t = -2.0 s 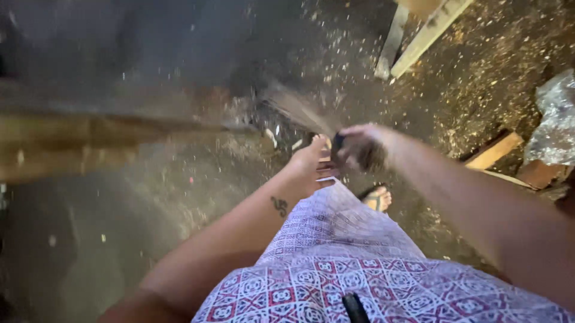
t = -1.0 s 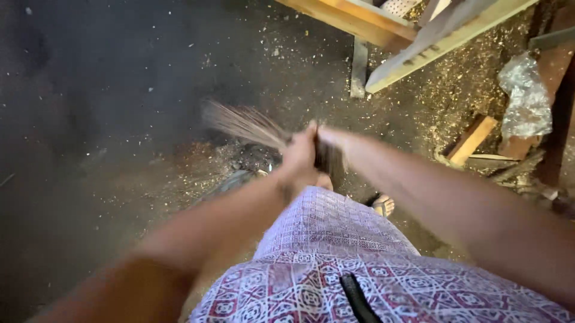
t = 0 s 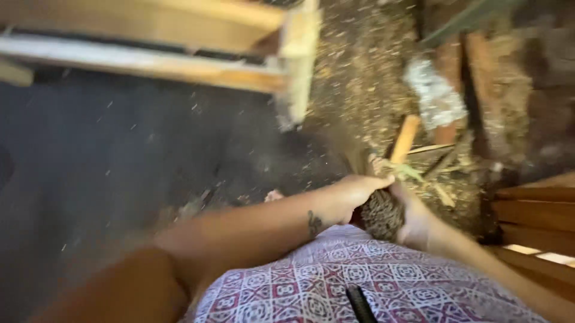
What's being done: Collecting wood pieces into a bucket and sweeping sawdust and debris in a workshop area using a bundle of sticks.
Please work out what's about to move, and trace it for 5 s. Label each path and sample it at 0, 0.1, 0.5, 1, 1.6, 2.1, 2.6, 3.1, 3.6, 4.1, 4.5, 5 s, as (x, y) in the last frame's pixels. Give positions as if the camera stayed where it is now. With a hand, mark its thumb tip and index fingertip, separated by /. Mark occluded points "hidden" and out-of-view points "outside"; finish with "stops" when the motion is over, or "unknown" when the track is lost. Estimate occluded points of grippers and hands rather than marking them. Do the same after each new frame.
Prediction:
stick bundle broom: (368, 184) (413, 176) (487, 79) (474, 63) (466, 12) outside outside outside outside outside outside outside
left hand: (394, 176)/(384, 187) (434, 164)/(410, 166) (479, 71)/(452, 94) (505, 35)/(490, 57) (483, 9)/(472, 20) outside outside outside outside outside outside outside
right hand: (380, 180)/(360, 187) (424, 172)/(397, 176) (502, 86)/(481, 89) (474, 42)/(448, 48) (469, 0)/(449, 16) outside outside outside outside outside outside outside

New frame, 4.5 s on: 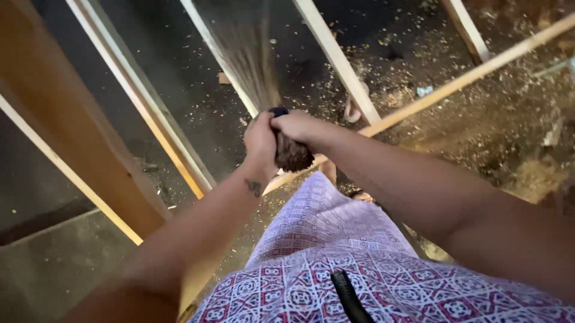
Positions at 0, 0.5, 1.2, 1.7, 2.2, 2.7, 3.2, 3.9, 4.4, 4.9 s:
stick bundle broom: (277, 115) (260, 81) (277, 104) (309, 129) (389, 94) outside outside outside outside outside
left hand: (270, 111)/(278, 111) (244, 74)/(241, 77) (240, 101)/(256, 108) (252, 107)/(262, 113) (305, 61)/(331, 82) (571, 19)/outside outside outside outside outside
right hand: (272, 121)/(273, 131) (255, 86)/(254, 94) (270, 88)/(270, 103) (314, 107)/(312, 122) (402, 97)/(381, 123) outside outside outside outside outside

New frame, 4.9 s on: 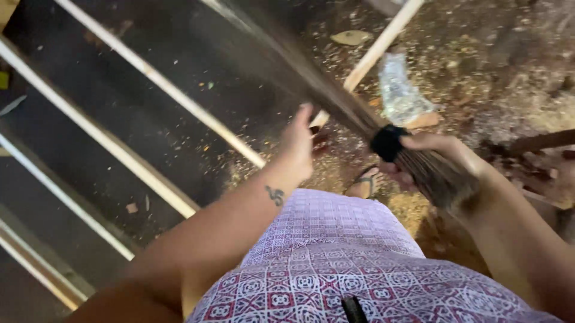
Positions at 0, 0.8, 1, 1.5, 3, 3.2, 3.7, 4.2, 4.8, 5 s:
stick bundle broom: (385, 140) (421, 150) (508, 88) (405, 164) outside outside outside outside outside outside
crumpled clear plastic bag: (402, 92) (402, 92) (468, 52) hidden hidden outside outside outside hidden hidden
left hand: (306, 105)/(323, 118) (424, 162)/(419, 172) (408, 141)/(406, 153) (385, 143)/(385, 152) (464, 44)/(458, 64) outside/(476, 9) outside outside outside outside
right hand: (399, 138)/(375, 154) (432, 141)/(418, 147) (518, 78)/(508, 89) (403, 155)/(378, 161) outside outside outside outside outside outside

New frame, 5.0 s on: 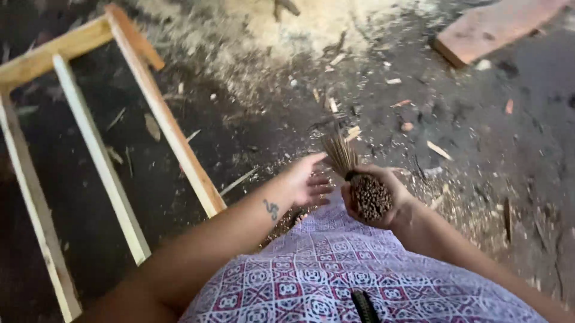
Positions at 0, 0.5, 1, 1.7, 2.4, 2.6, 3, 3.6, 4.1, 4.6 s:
stick bundle broom: (358, 179) (287, 52) outside outside outside outside outside outside outside outside
left hand: (325, 155)/(330, 170) (276, 37)/(297, 49) outside outside outside outside outside outside outside outside
right hand: (358, 166)/(354, 175) (276, 30)/(270, 52) outside outside outside outside outside outside outside outside

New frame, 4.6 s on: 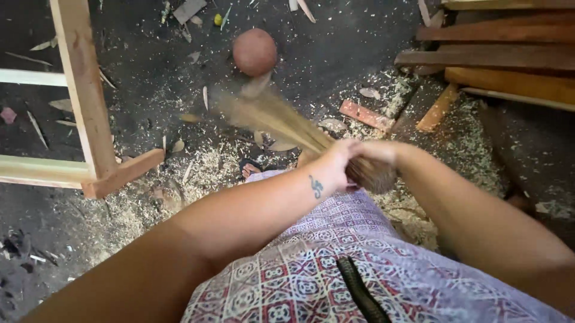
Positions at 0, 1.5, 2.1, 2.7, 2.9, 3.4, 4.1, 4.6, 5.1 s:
stick bundle broom: (340, 154) outside outside outside outside outside outside outside outside
left hand: (356, 136)/(363, 150) outside outside outside outside outside/(366, 8) outside outside outside
right hand: (341, 155)/(335, 167) outside outside outside outside outside outside outside outside

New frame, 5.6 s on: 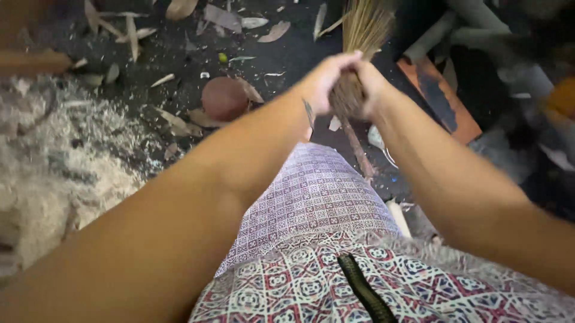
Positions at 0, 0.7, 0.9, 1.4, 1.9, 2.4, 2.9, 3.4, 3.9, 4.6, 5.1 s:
stick bundle broom: (353, 72) (320, 32) (257, 45) (277, 101) (252, 115) outside outside outside outside (124, 58) (89, 55)
left hand: (355, 54)/(362, 69) (316, 4)/(327, 16) (243, 25)/(257, 25) (266, 82)/(283, 90) (244, 96)/(257, 99) (174, 53)/(195, 55) (92, 3)/(131, 3) outside (163, 76)/(176, 67) (169, 97)/(184, 87) (173, 91)/(183, 75)
right hand: (340, 61)/(321, 77) (309, 15)/(296, 38) (242, 40)/(243, 63) (263, 91)/(261, 112) (237, 109)/(234, 125) outside outside outside (197, 15)/(204, 19) (116, 60)/(133, 58) (90, 66)/(104, 67)

